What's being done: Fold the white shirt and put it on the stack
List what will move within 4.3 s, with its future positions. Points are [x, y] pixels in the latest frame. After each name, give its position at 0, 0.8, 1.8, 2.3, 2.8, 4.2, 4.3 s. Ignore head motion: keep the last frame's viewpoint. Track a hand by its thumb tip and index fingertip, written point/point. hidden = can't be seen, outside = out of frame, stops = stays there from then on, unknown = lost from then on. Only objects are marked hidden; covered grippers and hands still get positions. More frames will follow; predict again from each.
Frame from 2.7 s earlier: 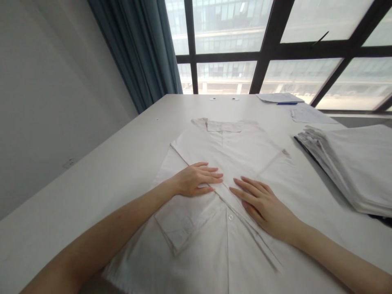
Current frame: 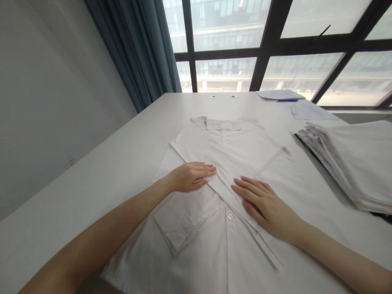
white shirt: [224, 196] [224, 196] [224, 196] [224, 196] [224, 196] [230, 208] [231, 211]
left hand: [207, 181]/[218, 176] [209, 189]/[221, 181] [212, 193]/[228, 182] [210, 185]/[220, 168] [195, 163]/[194, 150] [159, 182]/[164, 182] [158, 187]/[168, 182]
right hand: [245, 201]/[231, 188] [245, 201]/[231, 188] [245, 206]/[228, 193] [246, 210]/[227, 199] [258, 207]/[242, 197] [309, 196]/[304, 189] [310, 201]/[302, 198]

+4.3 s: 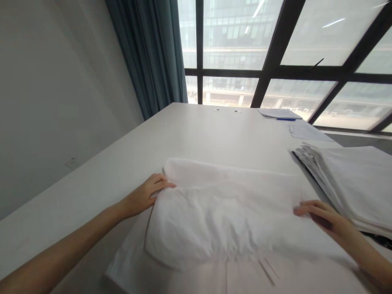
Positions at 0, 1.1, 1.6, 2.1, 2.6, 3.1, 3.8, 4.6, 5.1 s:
white shirt: [232, 220] [231, 200] [232, 204] stops
left hand: [165, 192]/[175, 188] [171, 196]/[170, 181] [171, 208]/[175, 200] [191, 229]/[206, 219] [199, 241]/[213, 230] [199, 252]/[211, 244] [172, 195]/[179, 185] [171, 201]/[183, 195] [190, 250]/[196, 243]
right hand: [305, 216]/[298, 213] [303, 217]/[296, 196] [303, 237]/[297, 215] [269, 244]/[255, 233] [271, 246]/[262, 244] [272, 256]/[264, 259] [300, 209]/[301, 196] [296, 217]/[297, 198] [278, 268]/[267, 269]

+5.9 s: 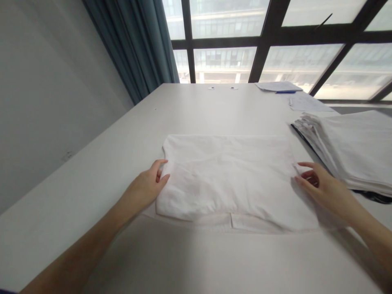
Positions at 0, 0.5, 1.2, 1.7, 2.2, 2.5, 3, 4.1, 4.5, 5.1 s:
left hand: [168, 174]/[168, 164] [168, 180]/[173, 169] [175, 220]/[194, 217] [187, 211]/[189, 220] [198, 221]/[190, 224] [193, 223]/[208, 207] [187, 230]/[206, 230] [166, 176]/[172, 166] [164, 179]/[173, 167] [167, 174]/[170, 159]
right hand: [295, 176]/[296, 167] [292, 176]/[293, 166] [288, 230]/[260, 214] [283, 225]/[274, 221] [280, 220]/[274, 230] [281, 227]/[272, 224] [271, 204]/[269, 207] [290, 177]/[289, 166] [290, 173]/[292, 161] [282, 148]/[284, 134]

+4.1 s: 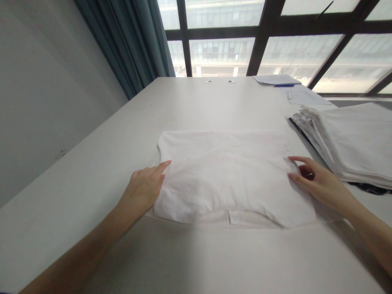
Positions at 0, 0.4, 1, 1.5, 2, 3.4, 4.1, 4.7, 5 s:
white shirt: [227, 174] [228, 174] [228, 174] [229, 173] [229, 173] [226, 173] [228, 173] [220, 171] [220, 171]
left hand: [163, 173]/[169, 163] [160, 177]/[170, 164] [164, 171]/[166, 156] [174, 175]/[178, 162] [198, 214]/[219, 208] [207, 146]/[207, 135] [182, 144]/[179, 134] [179, 141]/[178, 132] [210, 201]/[223, 185]
right hand: [288, 172]/[288, 160] [288, 168]/[290, 156] [280, 143]/[283, 129] [279, 142]/[283, 129] [281, 140]/[274, 133] [228, 147]/[220, 139] [268, 137]/[269, 130] [261, 185]/[248, 171] [261, 208]/[235, 193]

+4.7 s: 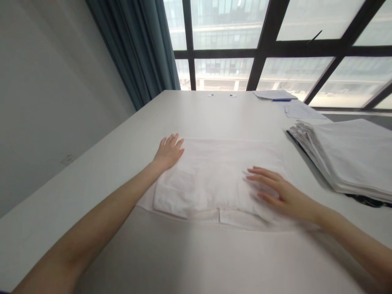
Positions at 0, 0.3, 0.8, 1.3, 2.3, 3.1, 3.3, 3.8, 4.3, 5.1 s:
left hand: [183, 149]/[182, 140] [210, 207]/[223, 192] [209, 212]/[227, 206] [214, 218]/[224, 215] [208, 199]/[223, 190] [205, 207]/[225, 207] [204, 210]/[225, 210] [204, 191]/[214, 187] [202, 210]/[217, 191] [188, 208]/[187, 211]
right hand: [259, 192]/[247, 179] [260, 216]/[234, 200] [263, 218]/[260, 220] [258, 214]/[253, 214] [256, 215]/[251, 210] [258, 212]/[241, 201] [260, 217]/[243, 207] [265, 196]/[254, 184] [272, 185]/[267, 172] [281, 177]/[284, 163]

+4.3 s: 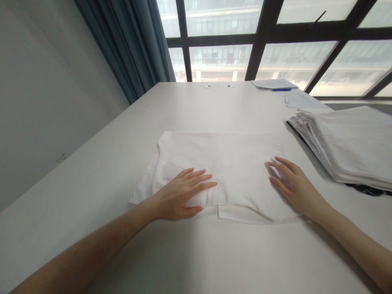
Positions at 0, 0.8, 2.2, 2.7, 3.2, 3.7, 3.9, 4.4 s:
left hand: [200, 205]/[215, 185] [185, 204]/[185, 207] [161, 171]/[163, 161] [180, 188]/[188, 182] [190, 215]/[211, 211] [192, 220]/[210, 208] [192, 224]/[206, 194] [195, 222]/[209, 198]
right hand: [272, 177]/[267, 165] [281, 169]/[284, 155] [283, 165]/[283, 155] [279, 171]/[279, 155] [252, 214]/[236, 193] [256, 203]/[238, 193] [258, 215]/[240, 197] [256, 206]/[238, 205]

